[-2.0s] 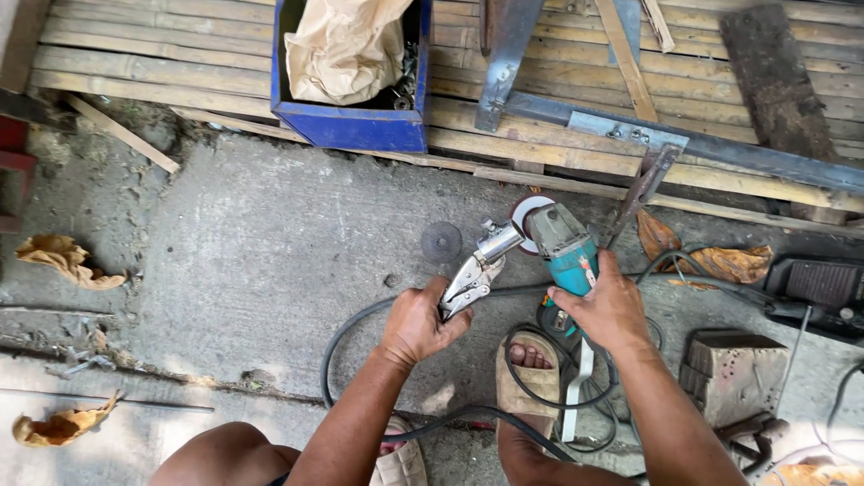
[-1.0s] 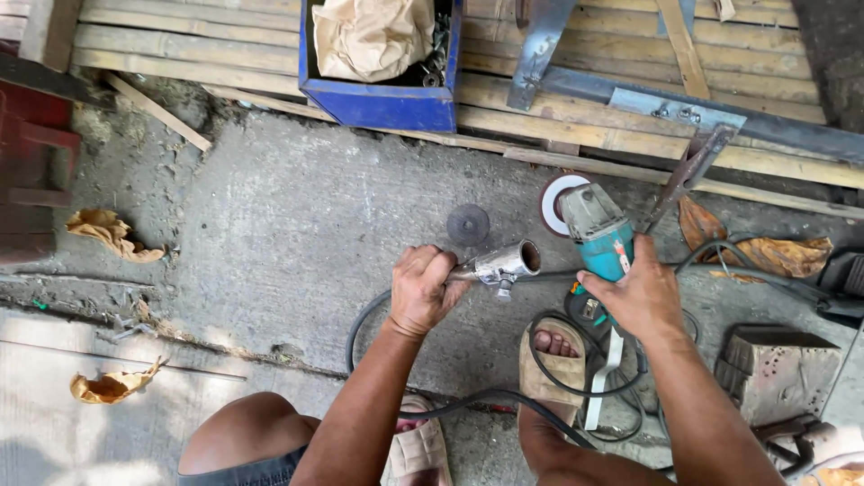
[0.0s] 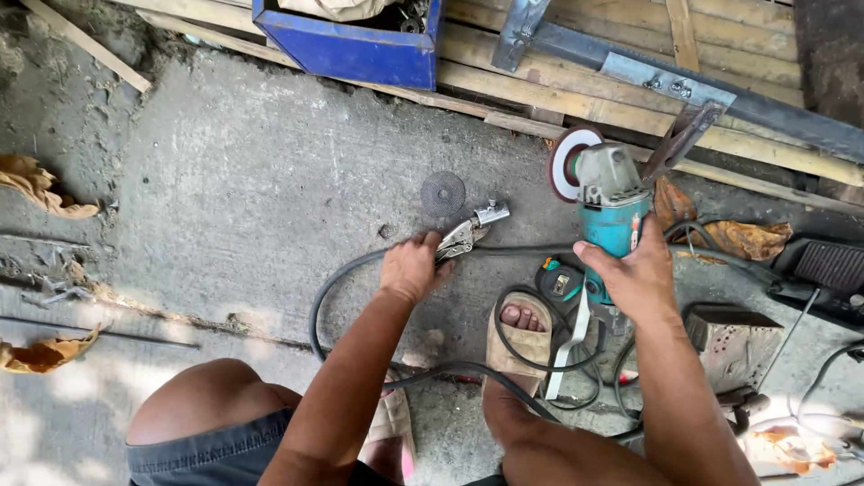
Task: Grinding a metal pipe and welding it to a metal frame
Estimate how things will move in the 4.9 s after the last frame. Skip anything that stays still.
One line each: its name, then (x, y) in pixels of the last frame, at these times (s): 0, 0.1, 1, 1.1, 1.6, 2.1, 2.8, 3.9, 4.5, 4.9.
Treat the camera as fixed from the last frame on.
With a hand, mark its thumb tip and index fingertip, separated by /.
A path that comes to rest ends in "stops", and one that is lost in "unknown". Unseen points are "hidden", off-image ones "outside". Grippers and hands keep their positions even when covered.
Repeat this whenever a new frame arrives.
teal angle grinder: (609, 213) (617, 213) (501, 240) (480, 243) (291, 154) (297, 148) (309, 155) stops
locking pliers clamping a short metal pipe: (462, 236) (464, 237) (445, 244) (445, 244) (445, 244) (445, 244) (466, 225) (470, 263) (472, 257) (479, 256)
left hand: (448, 267)/(434, 249) (451, 270)/(435, 244) (551, 317)/(512, 271) (521, 319)/(490, 285) (343, 201)/(302, 203) (349, 192)/(296, 196) (443, 235)/(439, 232) (486, 291)/(488, 275) (473, 257)/(481, 248) (462, 287)/(459, 259)
right hand: (579, 247)/(618, 225) (581, 242)/(617, 220) (488, 268)/(486, 253) (464, 273)/(466, 247) (476, 340)/(473, 315) (484, 349)/(489, 339) (491, 322)/(497, 315) (502, 294)/(504, 288) (546, 245)/(539, 241) (542, 258)/(544, 245)

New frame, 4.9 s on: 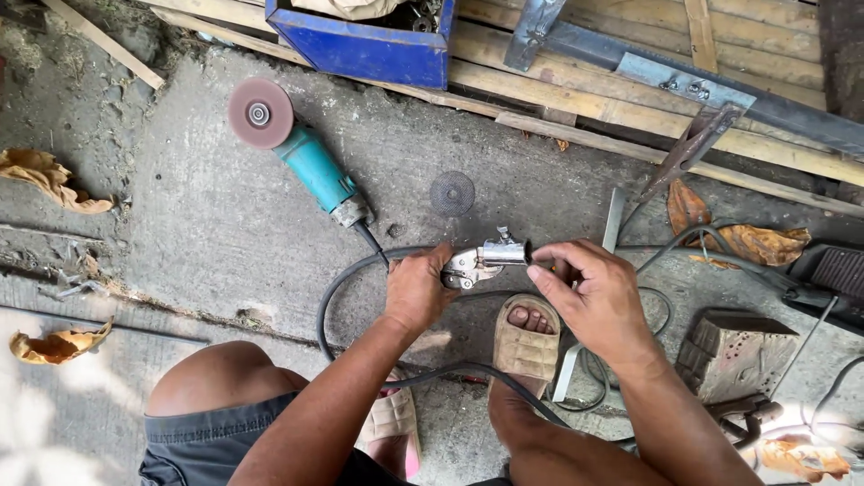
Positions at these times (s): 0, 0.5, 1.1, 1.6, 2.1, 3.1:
left hand: (455, 295)/(452, 267) (456, 291)/(451, 268) (451, 293)/(444, 272) (463, 293)/(454, 270) (463, 299)/(459, 275) (465, 273)/(452, 252)
right hand: (532, 271)/(534, 258) (581, 233)/(576, 238) (600, 237)/(591, 255) (549, 247)/(549, 231) (555, 237)/(552, 239) (532, 260)/(539, 248)

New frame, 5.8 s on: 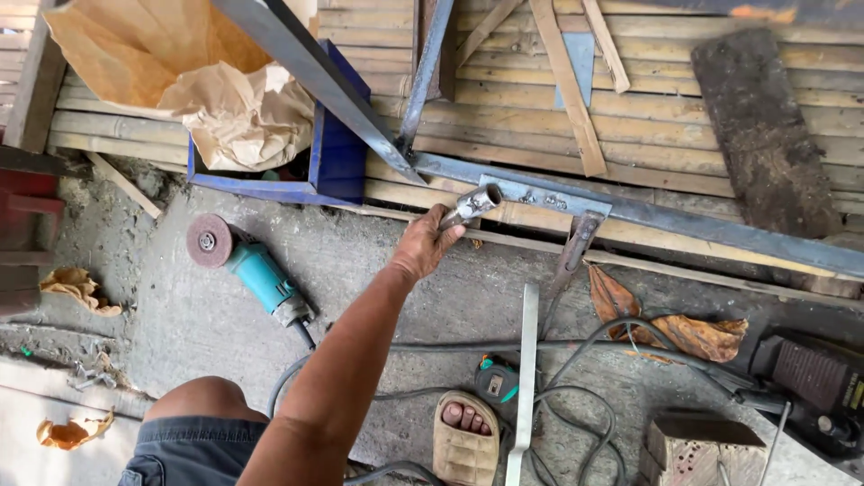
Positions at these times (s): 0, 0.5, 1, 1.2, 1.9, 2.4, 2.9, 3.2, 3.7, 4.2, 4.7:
locking pliers clamping a short metal pipe: (462, 211) (474, 218) (468, 215) (480, 210) (492, 210) stops
welding electrode holder with rod: outside outside outside outside outside outside (646, 457) (645, 462) (653, 461) (625, 468) (608, 442)
left hand: (467, 229)/(459, 224) (475, 238)/(456, 221) (472, 243)/(450, 215) (485, 238)/(466, 222) stops

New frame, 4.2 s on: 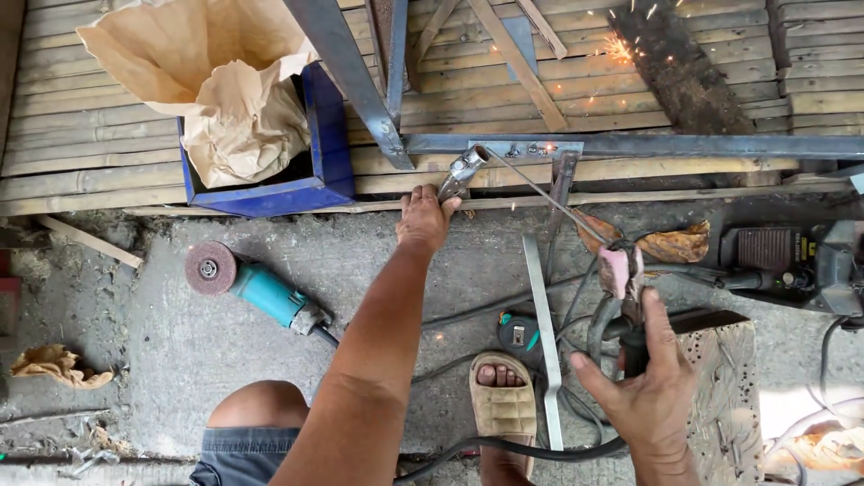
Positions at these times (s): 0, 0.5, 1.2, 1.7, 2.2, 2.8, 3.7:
welding electrode holder with rod: (628, 300) (609, 291) (602, 285) (593, 288) (610, 292) (594, 295) (589, 290)
right hand: (578, 355)/(654, 290) (567, 352)/(630, 285) (561, 348)/(622, 280) (556, 347)/(616, 282) (564, 351)/(637, 292) (556, 354)/(619, 291) (555, 350)/(615, 288)

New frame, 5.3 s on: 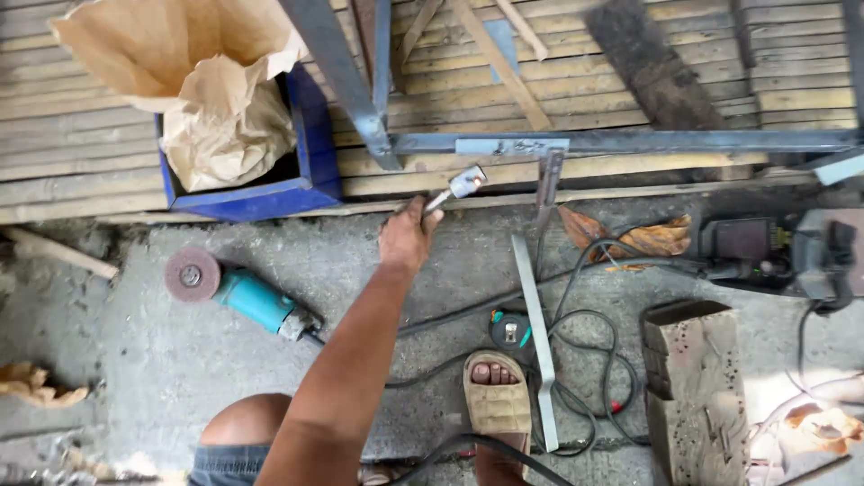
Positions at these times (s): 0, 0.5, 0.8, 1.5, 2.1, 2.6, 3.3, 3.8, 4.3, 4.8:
locking pliers clamping a short metal pipe: (451, 192) (401, 278) (404, 283) (406, 284) (407, 276) (403, 274) (386, 285) (372, 284) (253, 350) (249, 385)
flat silver metal bar: (537, 335) (490, 310) (443, 304) (431, 291) (448, 296) (489, 288) (500, 306) (505, 322) (392, 409) (392, 409)
left hand: (438, 216)/(429, 208) (405, 303)/(381, 306) (408, 306)/(387, 316) (410, 308)/(389, 314) (395, 303)/(376, 298) (404, 301)/(377, 288) (407, 303)/(394, 280) (395, 303)/(393, 284) (287, 332)/(287, 350) (281, 373)/(278, 386)
right hand: (757, 465)/(765, 447) (522, 361)/(528, 357) (516, 375)/(519, 342) (506, 348)/(500, 318) (511, 352)/(506, 323) (531, 353)/(536, 345) (532, 363)/(539, 363) (530, 367)/(540, 366) (356, 332)/(363, 310) (269, 326)/(282, 308)

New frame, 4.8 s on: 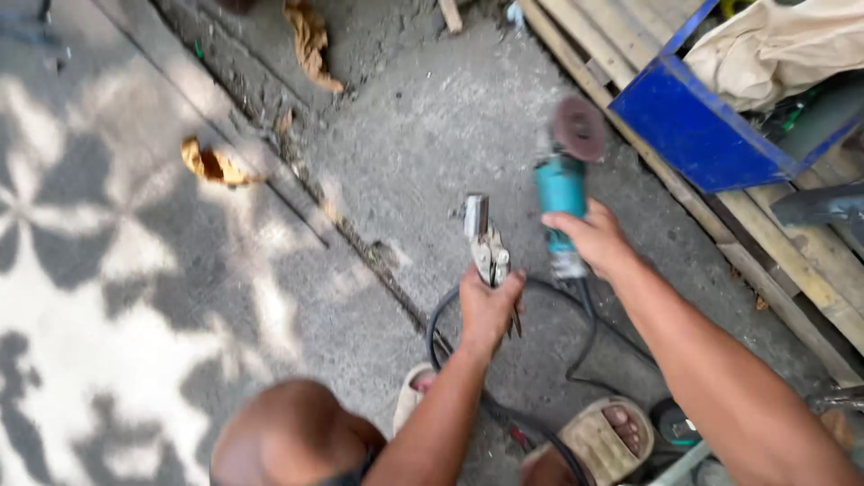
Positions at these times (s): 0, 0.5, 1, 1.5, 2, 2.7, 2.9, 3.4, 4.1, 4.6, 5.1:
teal angle grinder: (564, 189) (838, 460) outside (815, 446) (797, 420) (735, 370) (734, 369) (734, 365) (778, 390) (762, 364) (753, 359)
locking pliers clamping a short metal pipe: (487, 251) (652, 341) (716, 474) (709, 463) (635, 336) (632, 329) (632, 330) (621, 314) (630, 283) (625, 282) (623, 289)
left hand: (523, 274)/(506, 278) (661, 397)/(648, 382) outside outside/(690, 461) (633, 375)/(611, 363) (621, 358)/(601, 342) (617, 355)/(601, 339) (595, 332)/(588, 314) (604, 297)/(596, 276) stops
right hand: (537, 221)/(552, 215) (817, 483)/(776, 438) outside/(800, 475) (771, 458)/(775, 441) (731, 433)/(785, 433) (695, 406)/(739, 397) (695, 407)/(741, 396) (699, 400)/(745, 391) (733, 432)/(789, 422) (724, 411)/(784, 393) (720, 405)/(777, 386)

